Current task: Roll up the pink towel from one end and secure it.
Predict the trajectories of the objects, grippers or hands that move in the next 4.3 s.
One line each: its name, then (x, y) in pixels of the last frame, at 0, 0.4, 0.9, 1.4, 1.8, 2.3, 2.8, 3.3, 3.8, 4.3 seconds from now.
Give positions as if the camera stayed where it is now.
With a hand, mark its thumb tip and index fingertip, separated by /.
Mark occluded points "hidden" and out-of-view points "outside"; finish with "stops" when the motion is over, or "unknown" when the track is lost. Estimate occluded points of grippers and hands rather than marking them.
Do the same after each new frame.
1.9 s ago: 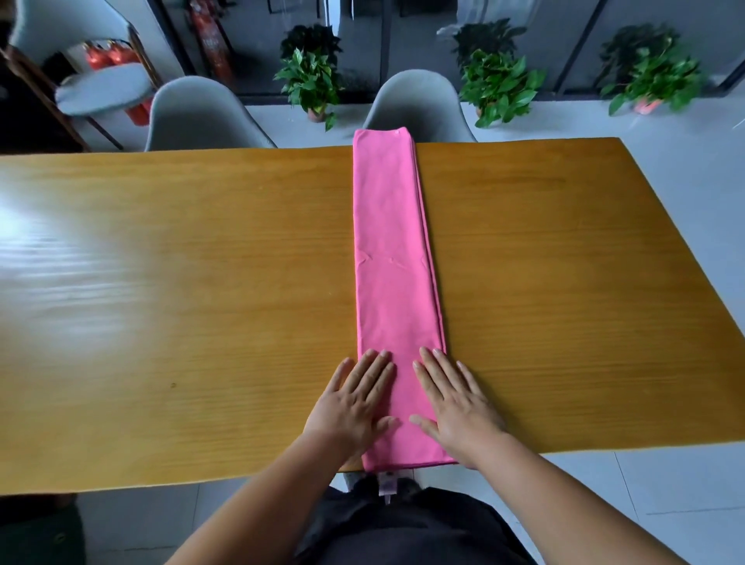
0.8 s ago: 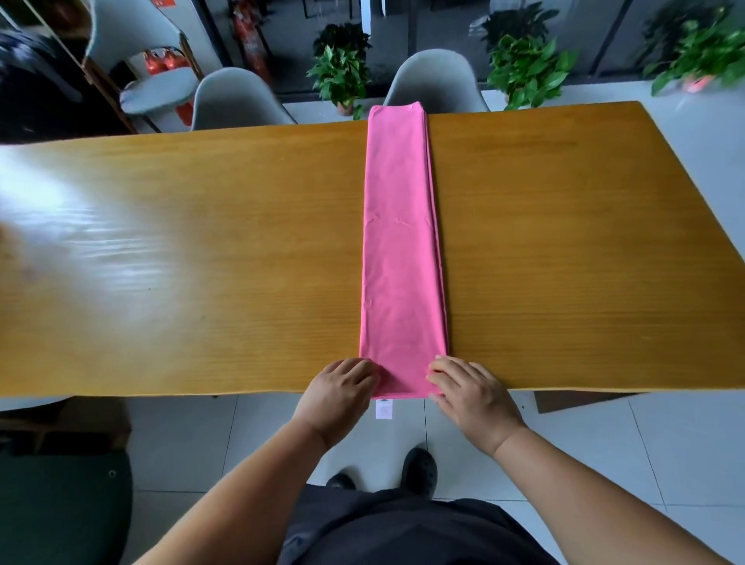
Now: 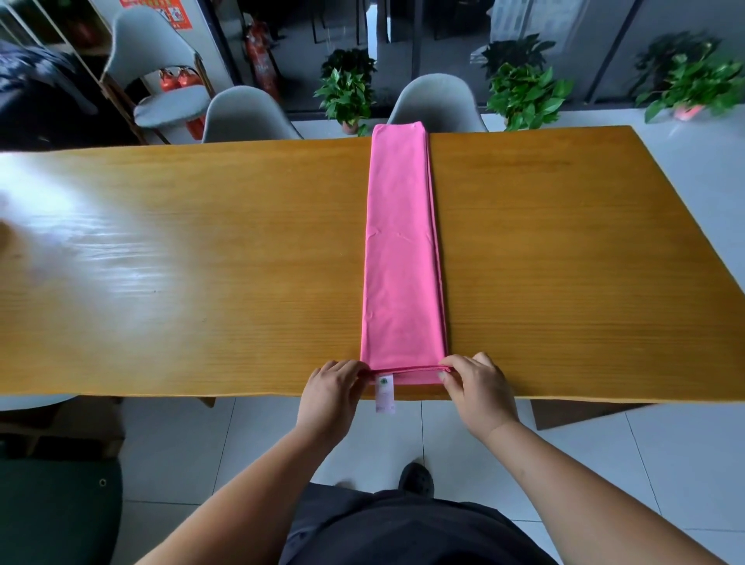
left hand: (363, 378)/(367, 375) (371, 370)/(354, 368) (367, 381)/(375, 378) (370, 394)/(373, 380) (366, 376)/(369, 371) (370, 369)/(361, 371) (366, 394)/(377, 375) (374, 379)/(373, 365) (371, 360)/(364, 364) (372, 379)/(376, 369)
right hand: (445, 374)/(442, 367) (443, 365)/(447, 362) (459, 372)/(446, 372) (447, 388)/(443, 369) (449, 384)/(443, 374) (448, 365)/(452, 360) (463, 385)/(449, 367) (450, 377)/(448, 363) (447, 358)/(452, 357) (457, 377)/(447, 358)

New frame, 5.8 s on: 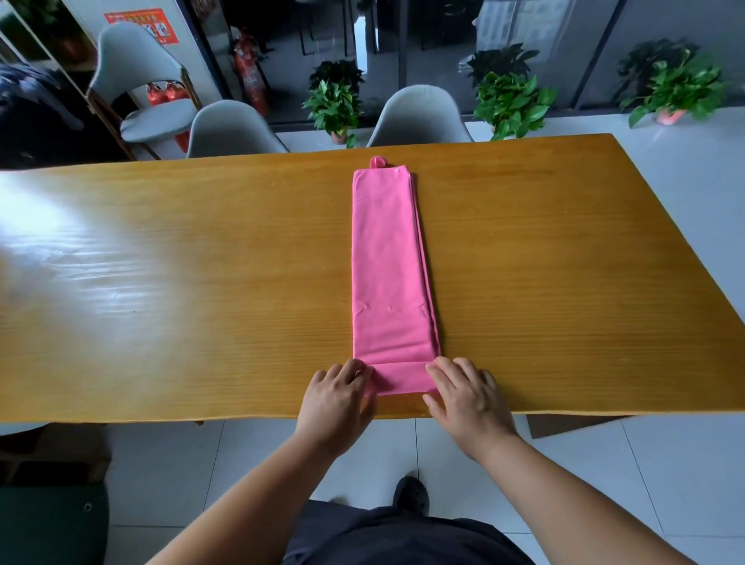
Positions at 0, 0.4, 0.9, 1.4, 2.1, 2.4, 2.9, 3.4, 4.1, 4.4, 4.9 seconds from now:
pink towel with loop: (391, 283) (390, 283) (389, 295) (389, 291) (389, 298) (388, 303) (388, 300) (393, 300) (394, 313) stops
left hand: (368, 394)/(367, 378) (365, 386)/(359, 369) (362, 372)/(354, 366) (369, 400)/(364, 364) (364, 366)/(355, 370) (367, 363)/(359, 357) (377, 388)/(365, 360) (372, 372)/(361, 351) (367, 356)/(357, 348) (369, 371)/(368, 355) (371, 377)/(362, 344)
right hand: (432, 395)/(433, 369) (438, 375)/(438, 356) (434, 368)/(444, 360) (431, 396)/(434, 361) (434, 364)/(440, 354) (429, 360)/(438, 346) (416, 384)/(429, 350) (424, 373)/(438, 349) (420, 357)/(438, 355) (430, 363)/(427, 351) (419, 376)/(426, 338)

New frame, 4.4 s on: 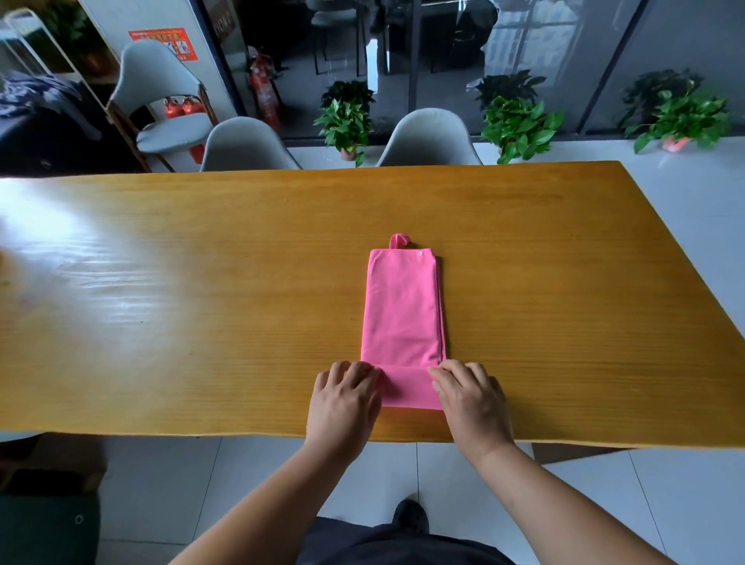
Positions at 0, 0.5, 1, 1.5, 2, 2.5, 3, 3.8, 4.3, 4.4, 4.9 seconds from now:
pink towel with loop: (404, 331) (403, 328) (406, 350) (405, 348) (403, 346) (406, 364) (404, 364) (406, 382) (409, 391) (404, 386) (397, 374)
left hand: (376, 392)/(375, 375) (378, 398)/(369, 363) (377, 386)/(366, 371) (376, 388)/(378, 373) (382, 409)/(377, 358) (386, 401)/(370, 369) (387, 384)/(371, 366) (385, 418)/(374, 370) (390, 400)/(371, 375) (390, 389)/(369, 369) (389, 368)/(382, 403)
right hand: (438, 386)/(435, 374) (426, 399)/(434, 360) (429, 386)/(442, 386) (435, 384)/(436, 378) (427, 400)/(434, 356) (431, 386)/(439, 376) (433, 375)/(430, 374) (418, 418)/(428, 372) (422, 391)/(435, 375) (422, 383)/(428, 361) (406, 388)/(409, 356)

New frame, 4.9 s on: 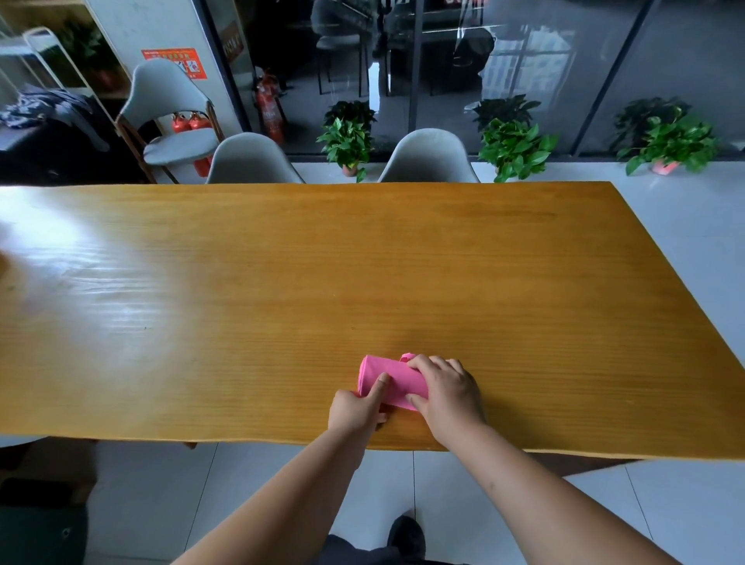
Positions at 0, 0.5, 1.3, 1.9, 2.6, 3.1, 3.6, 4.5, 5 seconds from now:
pink towel with loop: (397, 382) (373, 388) (204, 327) (119, 326) (111, 349) (116, 346) (138, 349) (125, 340) (166, 320)
left hand: (389, 375)/(382, 411) (388, 381)/(382, 391) (190, 305)/(242, 313) (86, 311)/(178, 315) (122, 337)/(157, 314) (142, 358)/(113, 294) (171, 380)/(150, 310) (152, 316)/(128, 307) (180, 320)/(165, 297)
right hand: (406, 396)/(409, 364) (376, 386)/(398, 379) (248, 317)/(254, 290) (201, 252)/(203, 279) (153, 269)/(139, 271) (169, 246)/(138, 244) (107, 319)/(102, 323) (133, 308)/(145, 308) (170, 288)/(178, 293)

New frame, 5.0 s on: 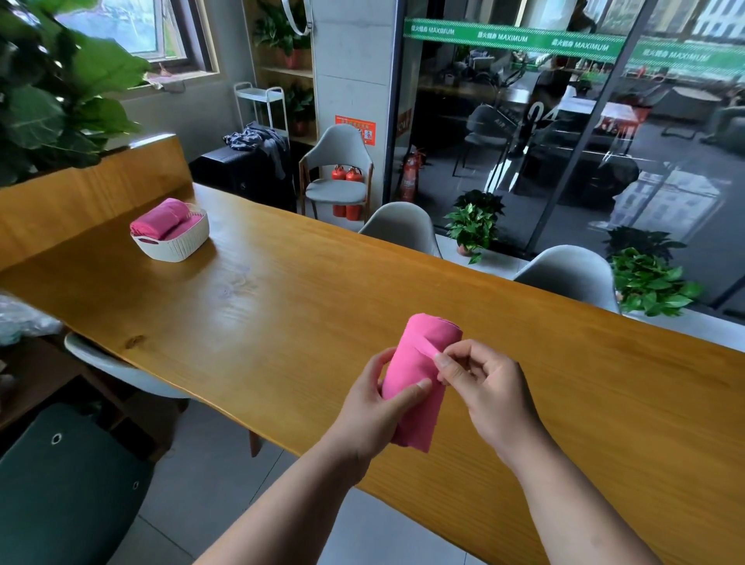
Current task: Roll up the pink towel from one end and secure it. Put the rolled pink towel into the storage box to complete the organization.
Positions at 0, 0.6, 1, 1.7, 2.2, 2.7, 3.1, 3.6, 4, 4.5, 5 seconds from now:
pink towel with loop: (418, 379) (425, 385) (406, 369) (387, 366) (375, 345) (301, 333) (214, 321) (150, 276) (154, 245) (157, 220) (167, 216)
left hand: (432, 384)/(405, 353) (434, 415)/(410, 356) (420, 396)/(391, 336) (397, 362)/(376, 354) (378, 339)/(366, 331) (285, 310)/(299, 312) (192, 298)/(213, 305) (127, 258)/(144, 262) (134, 230)/(148, 236) (135, 204)/(148, 211) (138, 198)/(147, 200)
right hand: (439, 357)/(441, 362) (437, 329)/(441, 322) (410, 370)/(418, 372) (413, 354)/(420, 347) (411, 325)/(393, 328) (311, 308)/(306, 312) (223, 297)/(218, 306) (156, 256)/(155, 263) (157, 223)/(163, 237) (139, 213)/(181, 216) (150, 205)/(190, 211)

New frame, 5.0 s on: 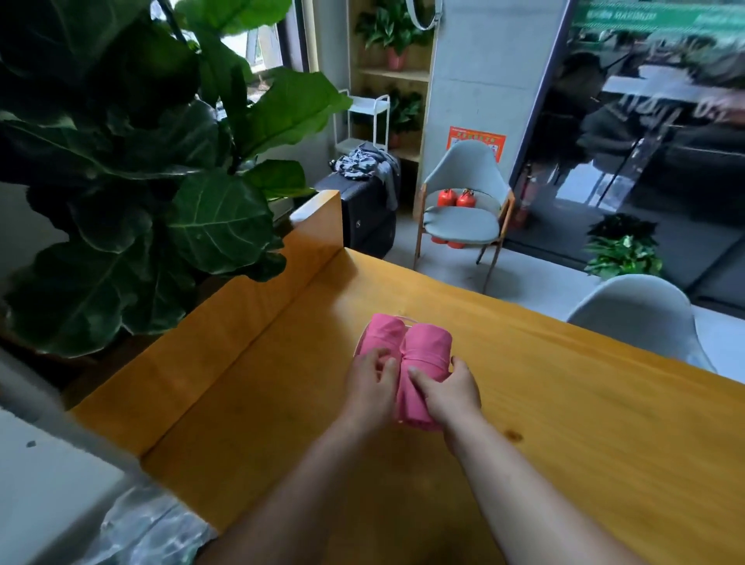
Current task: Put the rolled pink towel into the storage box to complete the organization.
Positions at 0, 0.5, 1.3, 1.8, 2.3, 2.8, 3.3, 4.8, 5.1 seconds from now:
pink towel with loop: (423, 373) (417, 353) (519, 416) (619, 490) (618, 489) (605, 481) (615, 479) stops
rolled pink towel: (380, 350) (385, 354) (470, 408) (550, 458) (541, 462) (533, 457) (547, 458) (543, 452) (541, 453)
white woven storage basket: (396, 375) (394, 377) (491, 437) (597, 513) (601, 519) stops
left hand: (393, 356)/(394, 350) (388, 351)/(367, 329) (484, 413)/(454, 378) (590, 489)/(548, 446) (582, 499)/(539, 458) (561, 487)/(534, 424) (577, 481)/(551, 440) (566, 465)/(531, 415) (564, 462)/(532, 416)
right hand: (406, 364)/(446, 356) (404, 344)/(445, 335) (506, 413)/(551, 397) (611, 485)/(662, 475) (613, 491)/(652, 481) (617, 484)/(630, 472) (617, 492)/(655, 470) (596, 484)/(646, 457) (592, 487)/(645, 455)

